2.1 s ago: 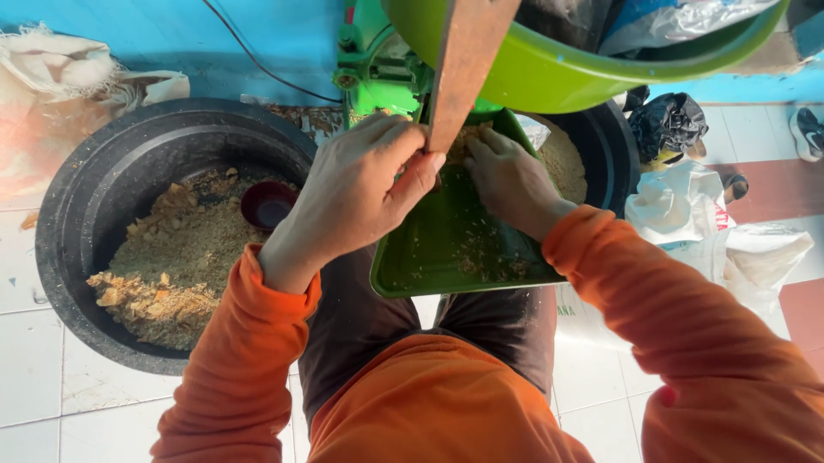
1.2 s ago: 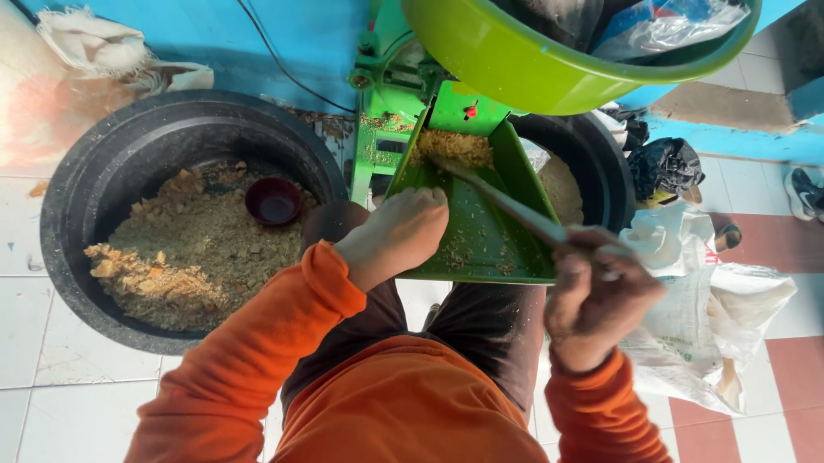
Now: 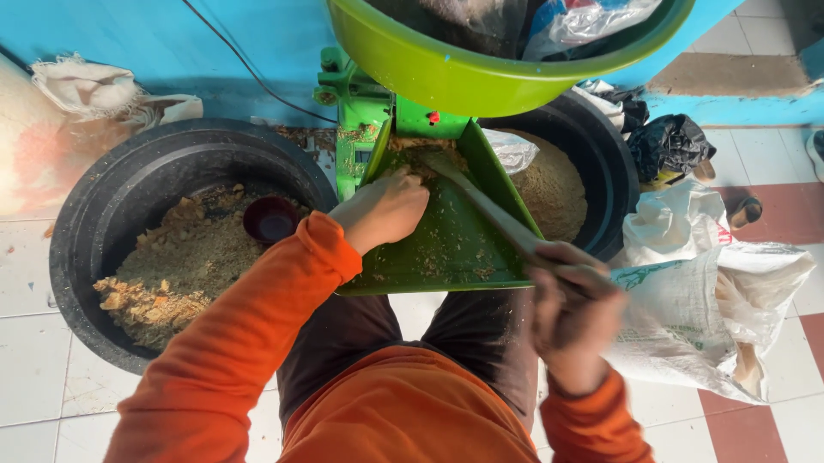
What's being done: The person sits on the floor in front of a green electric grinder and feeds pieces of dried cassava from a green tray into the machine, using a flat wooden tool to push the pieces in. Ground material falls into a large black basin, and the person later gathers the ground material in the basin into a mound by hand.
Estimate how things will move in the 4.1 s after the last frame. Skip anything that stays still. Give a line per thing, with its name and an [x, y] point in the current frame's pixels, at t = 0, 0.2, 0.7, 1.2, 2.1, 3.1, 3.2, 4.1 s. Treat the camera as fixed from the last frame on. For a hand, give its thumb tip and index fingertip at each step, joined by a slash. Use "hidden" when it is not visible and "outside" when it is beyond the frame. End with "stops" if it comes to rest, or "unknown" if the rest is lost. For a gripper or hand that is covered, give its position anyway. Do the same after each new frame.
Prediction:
flat wooden spatula: [500, 219] [532, 243] [463, 210] [499, 227] [474, 222] [489, 222] [482, 213] [476, 225]
left hand: [410, 207]/[414, 205] [415, 195]/[417, 195] [411, 223]/[418, 213] [427, 242]/[423, 239] [423, 245]/[423, 228] [422, 248]/[421, 231] [423, 246]/[420, 230] [422, 239]/[419, 226]
right hand: [540, 270]/[572, 272] [578, 300]/[617, 305] [488, 270]/[509, 266] [542, 278]/[571, 277] [500, 280]/[518, 277] [512, 274]/[534, 274] [500, 262]/[518, 262] [501, 285]/[519, 283]

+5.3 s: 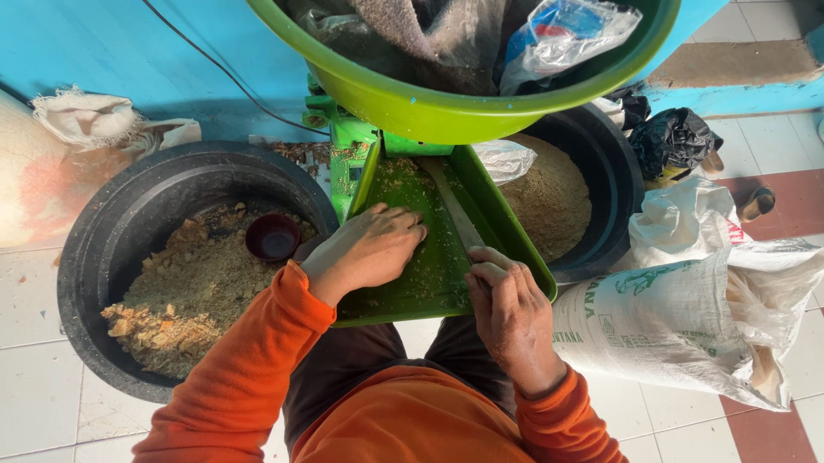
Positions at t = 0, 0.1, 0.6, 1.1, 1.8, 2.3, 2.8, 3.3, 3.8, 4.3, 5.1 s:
flat wooden spatula: [461, 221] [462, 222] [451, 227] [498, 253] [486, 245] [479, 253] [460, 220] [462, 226] [452, 217] [449, 216] [456, 220]
left hand: [405, 242]/[416, 233] [405, 244]/[417, 234] [412, 244]/[415, 233] [414, 247]/[415, 239] [416, 241]/[414, 236] [420, 244]/[418, 238] [415, 245]/[408, 245] [415, 241]/[409, 242] [415, 245]/[412, 243] [417, 243]/[414, 239] [425, 238]/[412, 239]
right hand: [473, 275]/[482, 268] [473, 276]/[483, 269] [469, 280]/[480, 273] [540, 316]/[560, 315] [526, 294]/[547, 293] [520, 309]/[541, 311] [481, 271]/[483, 263] [489, 277]/[497, 274] [472, 263]/[476, 256] [480, 265]/[481, 257] [486, 261]/[487, 255]

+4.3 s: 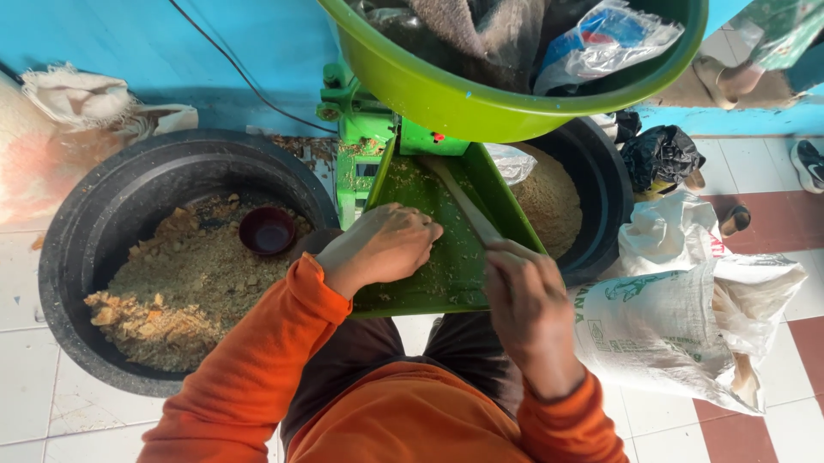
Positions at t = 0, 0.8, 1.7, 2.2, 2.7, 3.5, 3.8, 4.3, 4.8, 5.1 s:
flat wooden spatula: [470, 215] [479, 219] [518, 233] [495, 242] [505, 220] [489, 201] [474, 197] [388, 220] hidden hidden
left hand: [426, 241]/[422, 238] [435, 237]/[421, 238] [398, 221]/[404, 186] [395, 222]/[403, 185] [397, 250]/[404, 222] [407, 256]/[401, 247] [423, 259]/[413, 251] [245, 317]/[293, 283] [112, 290]/[129, 304] [120, 303]/[141, 307]
right hand: [494, 264]/[496, 256] [502, 261]/[506, 255] [612, 296]/[627, 300] [578, 306]/[594, 309] [540, 277]/[553, 261] [585, 241]/[597, 243] [579, 254]/[586, 239] [270, 374]/[241, 341] [240, 261]/[260, 255] [248, 226]/[271, 204]

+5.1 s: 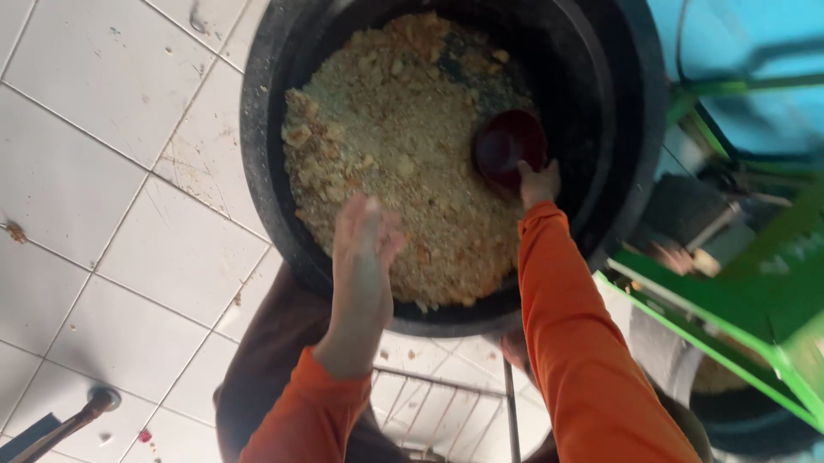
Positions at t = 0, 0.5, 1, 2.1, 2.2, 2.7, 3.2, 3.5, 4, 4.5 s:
small black and red bowl: [510, 150] [468, 107] [375, 70] [508, 125] [516, 130] [513, 181] [496, 199] [485, 218] [476, 221] [485, 268]
left hand: [369, 208]/[364, 195] [367, 203]/[378, 196] [378, 204]/[395, 200] [352, 202]/[368, 191] [355, 198]/[369, 188] [346, 199]/[367, 188] [350, 197]/[368, 186] [352, 192]/[369, 181] [467, 232]/[449, 173] [564, 336]/[549, 252]
right hand: [510, 145]/[555, 138] [481, 97]/[504, 61] [376, 106]/[351, 27] [497, 138]/[489, 87] [522, 140]/[487, 100] [491, 180]/[503, 146] [476, 195]/[482, 161] [479, 201]/[485, 174] [557, 205]/[511, 181] [583, 268]/[524, 241]

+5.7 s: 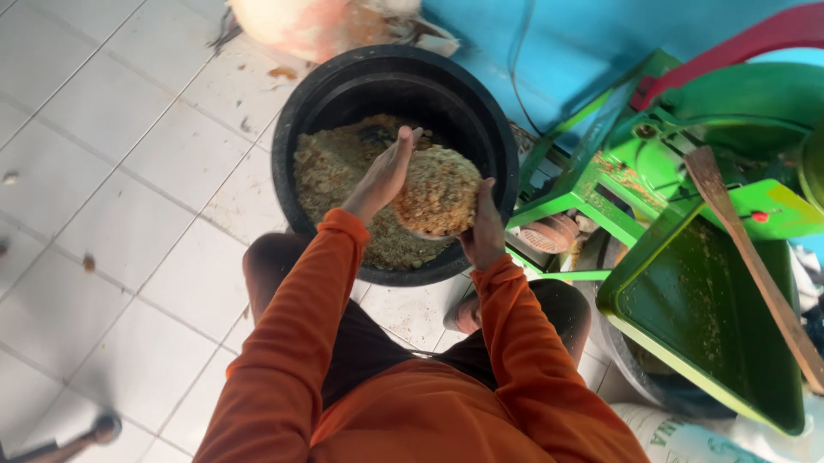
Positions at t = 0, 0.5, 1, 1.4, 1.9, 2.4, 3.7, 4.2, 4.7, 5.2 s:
small black and red bowl: [435, 195] [443, 197] [443, 198] [442, 212] [555, 262] [727, 299] [739, 266] [729, 276] [777, 284] [808, 308]
left hand: [415, 117]/[426, 116] [402, 143]/[404, 138] [380, 132]/[401, 124] [358, 132]/[395, 142] [460, 146]/[507, 168] [717, 174]/[738, 213] [731, 209]/[696, 191] [728, 215]/[695, 214] [741, 220]/[715, 230] [736, 235]/[721, 219]
right hand: [493, 167]/[451, 168] [496, 175]/[455, 169] [504, 175]/[458, 168] [520, 197]/[469, 189] [676, 248]/[613, 216] outside/[778, 254] [746, 325]/outside [703, 334]/outside [746, 335]/outside [769, 367]/outside

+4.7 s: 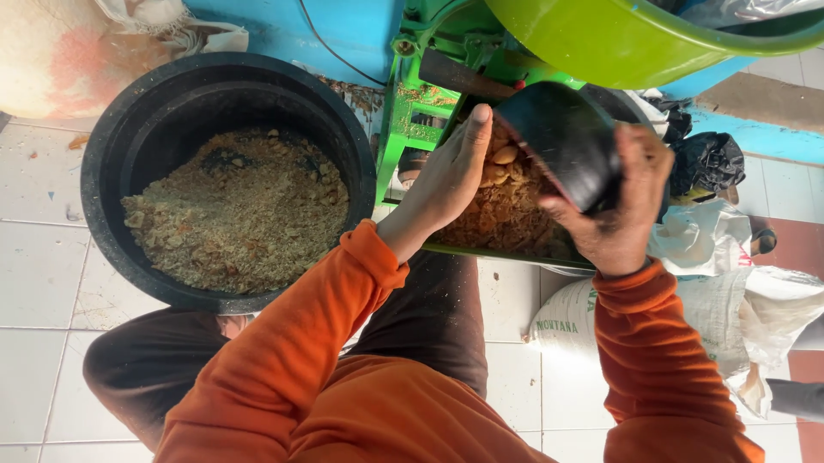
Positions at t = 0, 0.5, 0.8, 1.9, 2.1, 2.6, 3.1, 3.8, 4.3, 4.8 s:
small black and red bowl: [559, 145] [580, 156] [578, 162] [342, 84] [203, 139] [198, 219] [206, 261] stops
left hand: [477, 108]/[496, 120] [478, 124]/[489, 109] [486, 136]/[484, 101] [259, 128]/[265, 132] [153, 171]/[158, 184] [195, 238]/[214, 243] [211, 184]/[223, 179] [440, 52]/[506, 85] [474, 122]/[444, 90] [492, 187]/[469, 130]
right hand: [538, 206]/[624, 134] [558, 226]/[660, 164] [558, 236]/[662, 173] [514, 174]/[545, 89] [508, 217]/[491, 165] [502, 182]/[479, 163] [485, 191]/[485, 134] [509, 178]/[485, 124] [484, 174]/[484, 130] [571, 180]/[572, 151]

